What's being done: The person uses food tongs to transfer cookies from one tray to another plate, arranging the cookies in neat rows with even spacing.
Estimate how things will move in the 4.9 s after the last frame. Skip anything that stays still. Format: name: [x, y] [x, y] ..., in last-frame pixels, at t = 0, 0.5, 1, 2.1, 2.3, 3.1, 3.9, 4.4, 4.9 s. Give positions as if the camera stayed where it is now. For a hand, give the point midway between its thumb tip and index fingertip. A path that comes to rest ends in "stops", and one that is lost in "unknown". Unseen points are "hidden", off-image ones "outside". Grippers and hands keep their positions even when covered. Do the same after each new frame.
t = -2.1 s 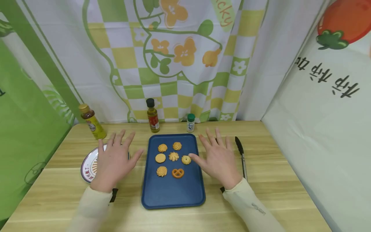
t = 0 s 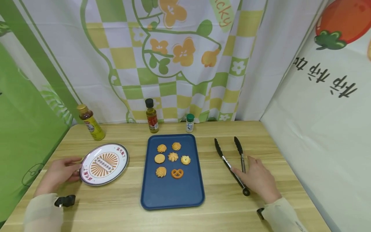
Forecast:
black-tipped metal food tongs: [235, 164] [235, 164] [234, 165] [231, 163] [232, 163] [228, 157] [200, 149] [186, 151] [179, 152]
right hand: [242, 161] [242, 163] [240, 163] [236, 164] [237, 164] [235, 156] [210, 151] [197, 152] [191, 155]

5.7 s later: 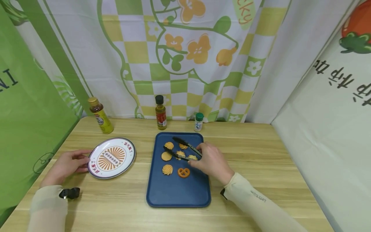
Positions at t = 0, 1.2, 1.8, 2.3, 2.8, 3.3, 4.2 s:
black-tipped metal food tongs: [188, 153] [186, 150] [173, 148] [159, 148] [142, 151] [128, 152] [126, 153]
ridged swirl cookie: [169, 146] [169, 143] [154, 140] [138, 141] [121, 146] [107, 147] [107, 151]
right hand: [195, 155] [194, 152] [182, 150] [167, 150] [151, 153] [137, 152] [135, 157]

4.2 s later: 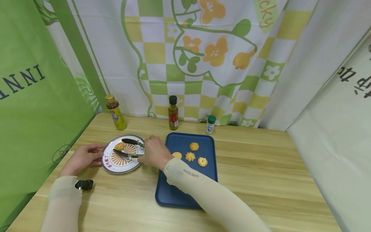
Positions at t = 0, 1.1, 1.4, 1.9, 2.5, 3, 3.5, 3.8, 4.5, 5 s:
black-tipped metal food tongs: [138, 150] [164, 147] [182, 147] [199, 151] [210, 155] [214, 157] [213, 157] [213, 156] [213, 156] [206, 154]
right hand: [147, 155] [174, 151] [191, 151] [207, 154] [219, 159] [223, 160] [222, 159] [223, 160] [222, 159] [216, 156]

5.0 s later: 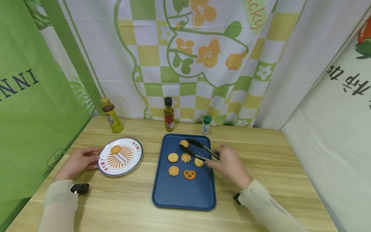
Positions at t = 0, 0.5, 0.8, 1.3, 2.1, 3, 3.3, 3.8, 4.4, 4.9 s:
black-tipped metal food tongs: [202, 154] [190, 150] [180, 147] [166, 146] [147, 151] [145, 153] [146, 153] [157, 151] [170, 155] [182, 158]
rosette swirl cookie: [184, 143] [170, 140] [160, 139] [145, 139] [128, 147] [125, 150] stops
right hand: [212, 156] [198, 151] [188, 149] [173, 148] [153, 152] [153, 155] [154, 156] [164, 153] [178, 156] [189, 160]

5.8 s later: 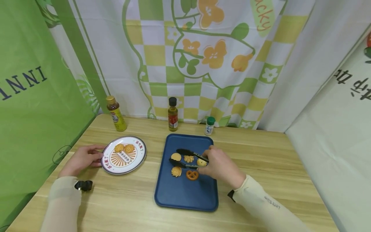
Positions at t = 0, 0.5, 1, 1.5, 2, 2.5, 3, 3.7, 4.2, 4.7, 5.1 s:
black-tipped metal food tongs: [194, 162] [194, 161] [193, 160] [188, 158] [178, 155] [165, 156] [153, 157] [131, 158] [129, 159] [128, 157] [131, 157]
plain round cookie: [176, 157] [176, 154] [175, 154] [170, 152] [159, 150] [146, 153] [134, 153] [113, 154] stops
right hand: [203, 164] [201, 162] [201, 161] [195, 159] [184, 157] [170, 158] [159, 158] [140, 162] stops

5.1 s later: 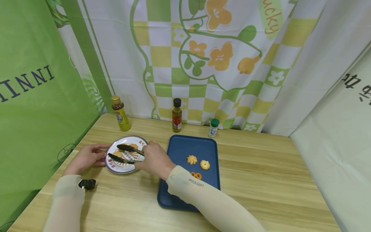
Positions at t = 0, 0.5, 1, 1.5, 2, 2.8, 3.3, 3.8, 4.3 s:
black-tipped metal food tongs: [135, 157] [142, 157] [154, 158] [168, 162] [189, 165] [209, 167] stops
right hand: [144, 163] [151, 162] [162, 160] [177, 164] [197, 166] [218, 170] stops

